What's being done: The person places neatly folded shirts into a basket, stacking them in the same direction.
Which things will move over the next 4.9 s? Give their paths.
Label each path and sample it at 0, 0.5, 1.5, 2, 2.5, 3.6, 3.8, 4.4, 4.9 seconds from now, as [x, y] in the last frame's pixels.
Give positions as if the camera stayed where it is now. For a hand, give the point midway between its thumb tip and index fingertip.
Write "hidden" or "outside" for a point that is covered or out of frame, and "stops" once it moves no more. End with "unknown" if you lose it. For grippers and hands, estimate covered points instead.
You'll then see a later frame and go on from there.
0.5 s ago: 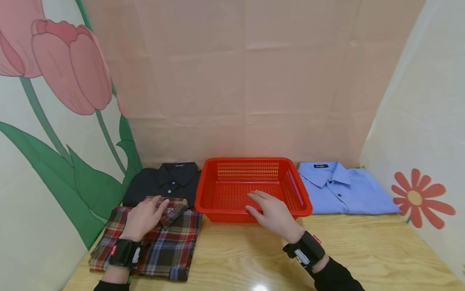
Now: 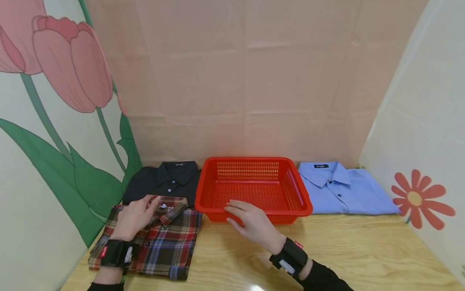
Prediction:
folded red plaid shirt: [149, 237] [149, 237] [149, 237] [150, 235] [151, 235] [147, 225] [149, 220] [154, 207] [160, 200]
left hand: [171, 197] [163, 203] [135, 219] [131, 224] [135, 232] [129, 223] [130, 217] [132, 203] [136, 196]
right hand: [238, 215] [222, 232] [211, 253] [205, 251] [195, 239] [185, 225] [190, 215] [197, 200] [203, 194]

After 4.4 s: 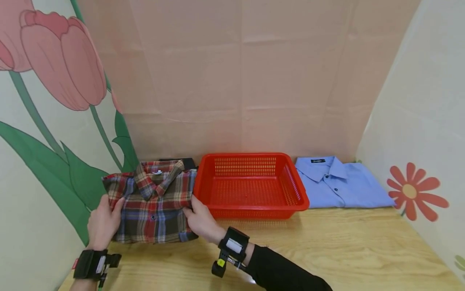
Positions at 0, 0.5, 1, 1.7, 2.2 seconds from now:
folded red plaid shirt: [151, 205] [157, 198] [174, 187] [194, 182] [208, 177]
left hand: [129, 201] [133, 194] [149, 183] [172, 176] [187, 172]
right hand: [195, 197] [200, 190] [217, 175] [231, 181] [243, 174]

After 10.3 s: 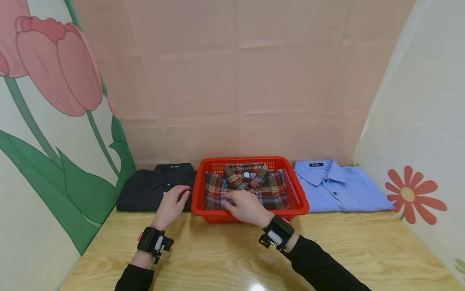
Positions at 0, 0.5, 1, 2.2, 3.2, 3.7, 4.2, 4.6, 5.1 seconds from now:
folded black shirt: [156, 188] [156, 188] [156, 188] [154, 198] [155, 201] [155, 202] [153, 208] [154, 212] [155, 213]
left hand: [202, 190] [184, 197] [180, 204] [177, 211] [140, 207] [136, 213] unknown
right hand: [232, 201] [218, 206] [207, 218] [196, 230] [197, 223] [197, 221] [199, 219] [196, 224] [196, 217]

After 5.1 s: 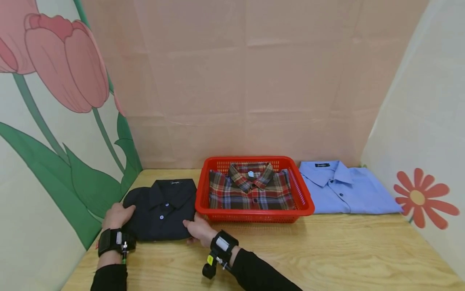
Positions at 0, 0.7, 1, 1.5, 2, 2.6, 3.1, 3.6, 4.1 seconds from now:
folded black shirt: [159, 210] [160, 212] [159, 212] [156, 208] [155, 202] [159, 191] [169, 188] [180, 183] [187, 179]
left hand: [139, 206] [141, 208] [141, 209] [142, 207] [141, 202] [143, 195] [150, 190] [160, 185] [166, 180]
right hand: [200, 215] [201, 208] [200, 210] [186, 207] [186, 198] [194, 187] [207, 181] [221, 176] [231, 172]

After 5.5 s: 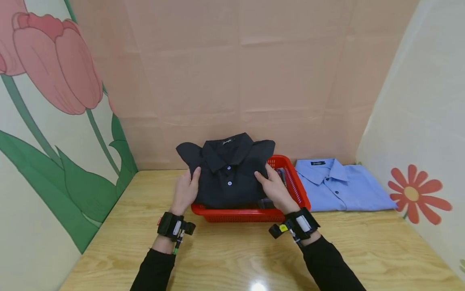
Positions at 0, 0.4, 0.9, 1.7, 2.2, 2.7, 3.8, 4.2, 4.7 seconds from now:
folded black shirt: [228, 173] [243, 175] [247, 181] stops
left hand: [212, 173] [228, 171] [235, 176] [226, 176] [233, 189] [233, 193] [243, 198] [250, 197] [273, 197]
right hand: [267, 163] [280, 165] [287, 171] [294, 173] [288, 187] [287, 191] [290, 189] [293, 183] [298, 183]

